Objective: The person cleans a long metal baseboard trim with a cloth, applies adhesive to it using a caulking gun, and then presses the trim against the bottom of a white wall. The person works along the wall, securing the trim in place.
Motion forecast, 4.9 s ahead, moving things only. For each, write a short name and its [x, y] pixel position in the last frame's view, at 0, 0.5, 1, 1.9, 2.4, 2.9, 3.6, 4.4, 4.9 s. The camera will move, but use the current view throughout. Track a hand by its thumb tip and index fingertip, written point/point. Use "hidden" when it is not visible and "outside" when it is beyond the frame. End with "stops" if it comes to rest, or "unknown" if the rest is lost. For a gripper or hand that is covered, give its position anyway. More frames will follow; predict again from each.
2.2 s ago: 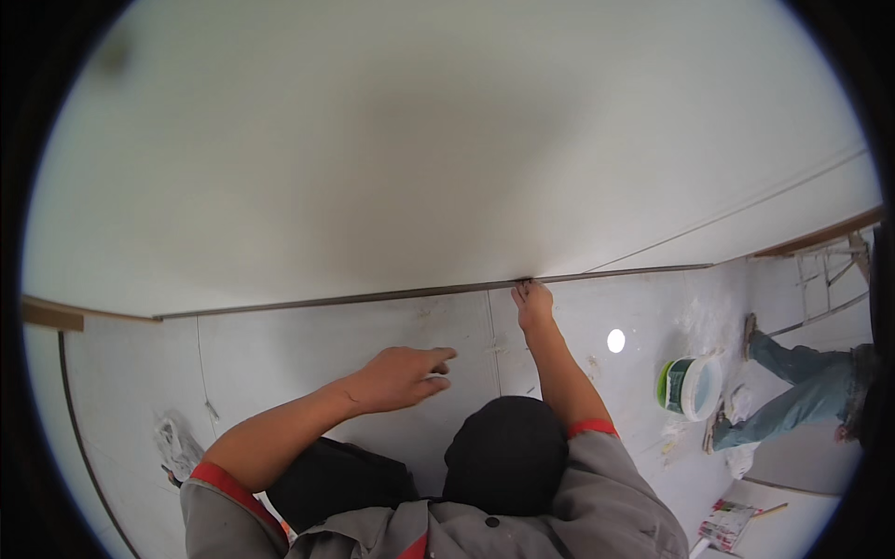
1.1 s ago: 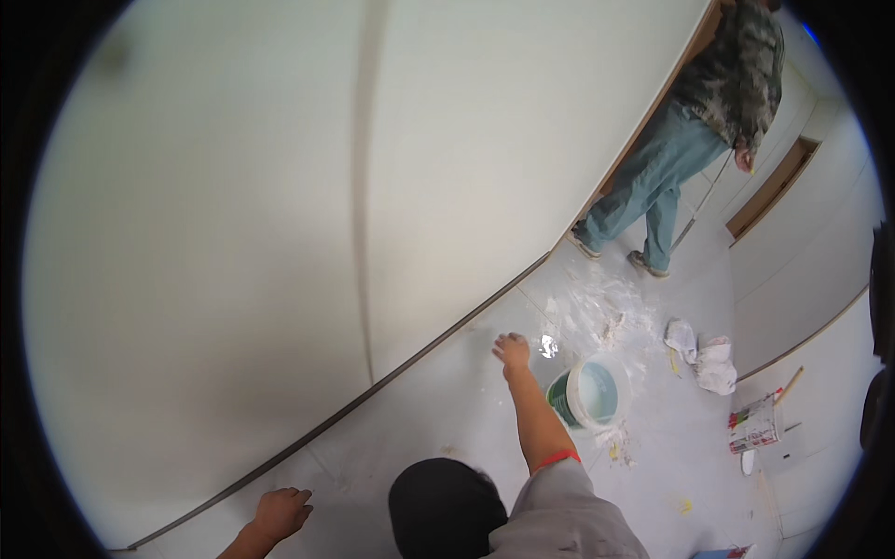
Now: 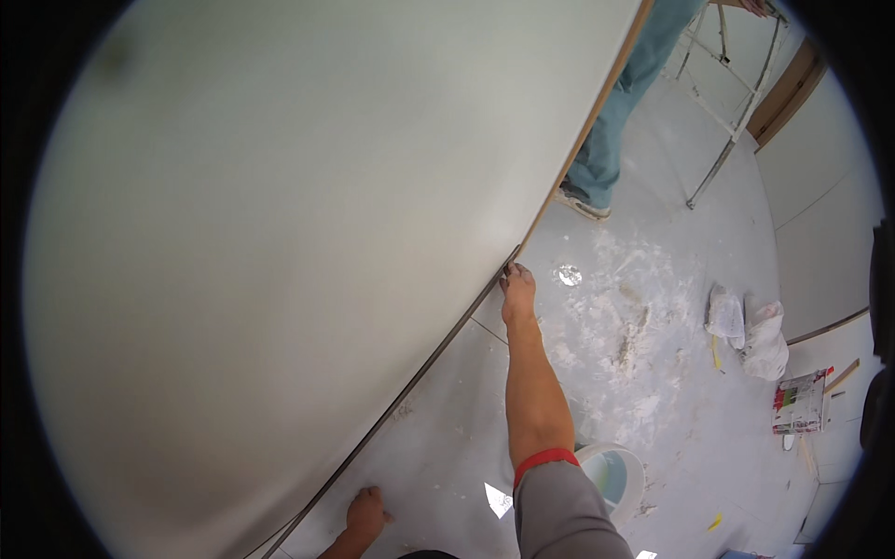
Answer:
left hand: [391, 519]/[374, 498] [389, 521]/[372, 499] [391, 521]/[373, 498] [389, 517]/[374, 496] [389, 519]/[376, 494] [396, 546]/[388, 525] outside outside outside
right hand: [511, 265]/[512, 261] [511, 264]/[515, 255] [510, 276]/[513, 263] [453, 337]/[462, 319] [431, 369]/[438, 350] [401, 406]/[397, 405] [344, 457]/[347, 463] outside outside/[424, 547]

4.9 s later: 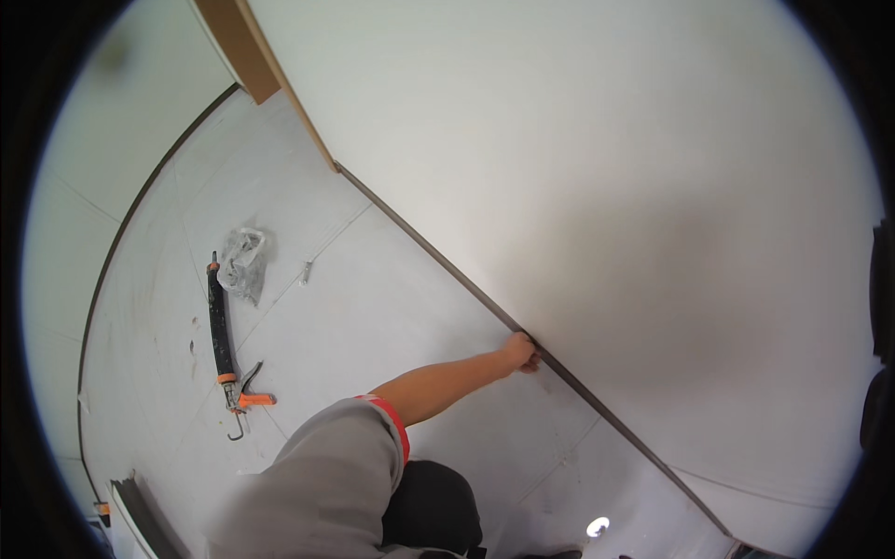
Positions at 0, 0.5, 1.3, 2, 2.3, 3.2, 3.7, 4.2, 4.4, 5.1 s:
left hand: [532, 345]/[538, 350] [412, 232]/[414, 237] [382, 350]/[381, 347] [316, 291]/[316, 278] [292, 293]/[295, 286] outside/[517, 556] outside outside outside [96, 504]/[103, 509]
right hand: [630, 557]/[634, 553] [665, 537]/[675, 533] [687, 528]/[697, 517] [665, 534]/[668, 523] [646, 525]/[653, 517] outside/[618, 556] outside unknown

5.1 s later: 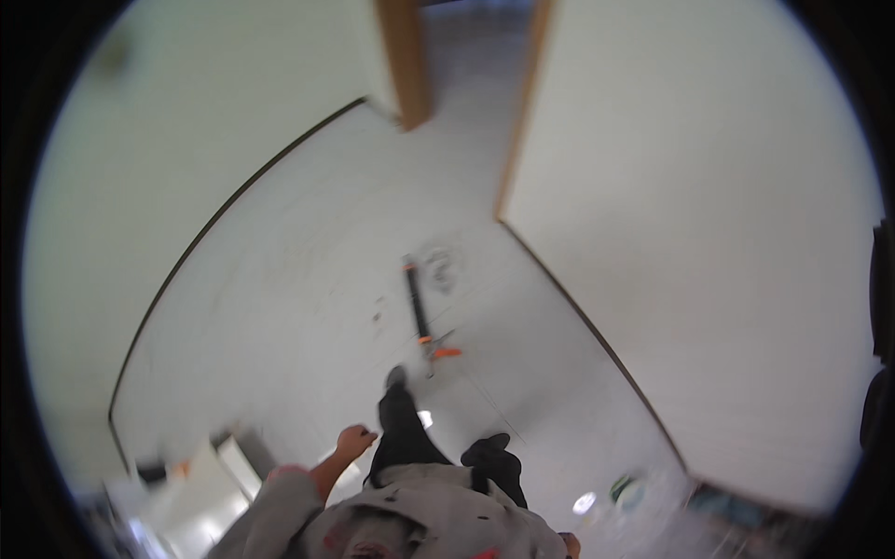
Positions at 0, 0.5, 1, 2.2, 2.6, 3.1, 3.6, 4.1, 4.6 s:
black and orange caulking gun: [418, 307] [418, 307] [418, 307] [418, 307] [418, 307] [418, 307] [410, 326] [403, 411] [401, 467]
clear plastic bag of clips: [442, 267] [442, 267] [442, 267] [442, 267] [442, 267] [425, 287] [427, 279] [389, 257] [417, 252]
left hand: [375, 437]/[366, 443] [301, 365]/[301, 365] [327, 318]/[330, 315] [343, 349]/[346, 342] [353, 286]/[358, 277] [414, 285]/[438, 286] [418, 270]/[423, 273] [387, 248]/[390, 249] [407, 245]/[415, 244]
right hand: [552, 532]/[552, 531] [447, 498]/[452, 495] [364, 532]/[364, 529] [295, 511]/[297, 509] [366, 457]/[370, 458] [408, 352]/[426, 345] [411, 352]/[417, 347] [375, 440]/[390, 442] [358, 467]/[371, 478]

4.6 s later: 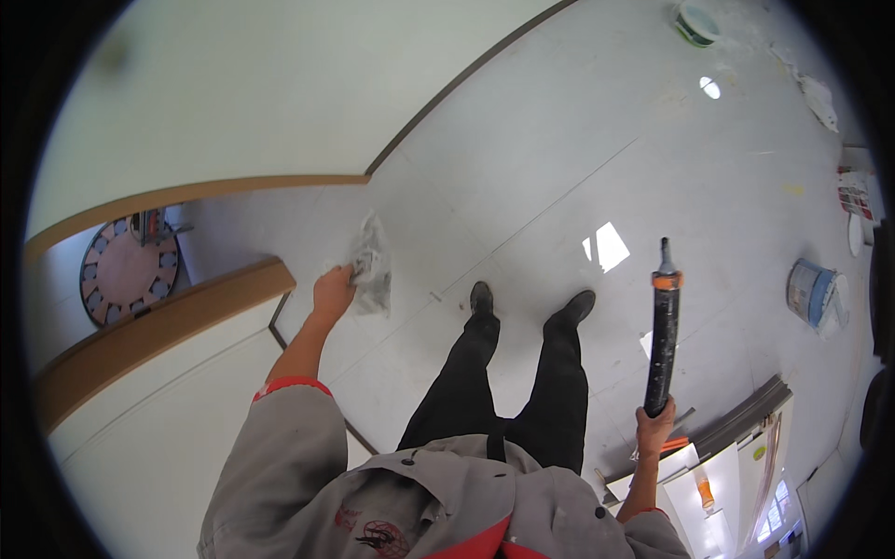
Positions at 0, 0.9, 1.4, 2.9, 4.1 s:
black and orange caulking gun: [663, 356] [598, 274] [611, 266] [616, 335] [608, 356]
clear plastic bag of clips: [369, 268] [459, 242] [459, 242] [477, 245] [467, 236]
left hand: [351, 287]/[351, 276] [441, 275]/[426, 267] [434, 284]/[429, 287] [459, 243]/[457, 236] [450, 228]/[445, 224]
right hand: [644, 410]/[663, 395] [604, 331]/[618, 312] [612, 320]/[629, 299] [609, 375]/[625, 364] [590, 389]/[604, 390]

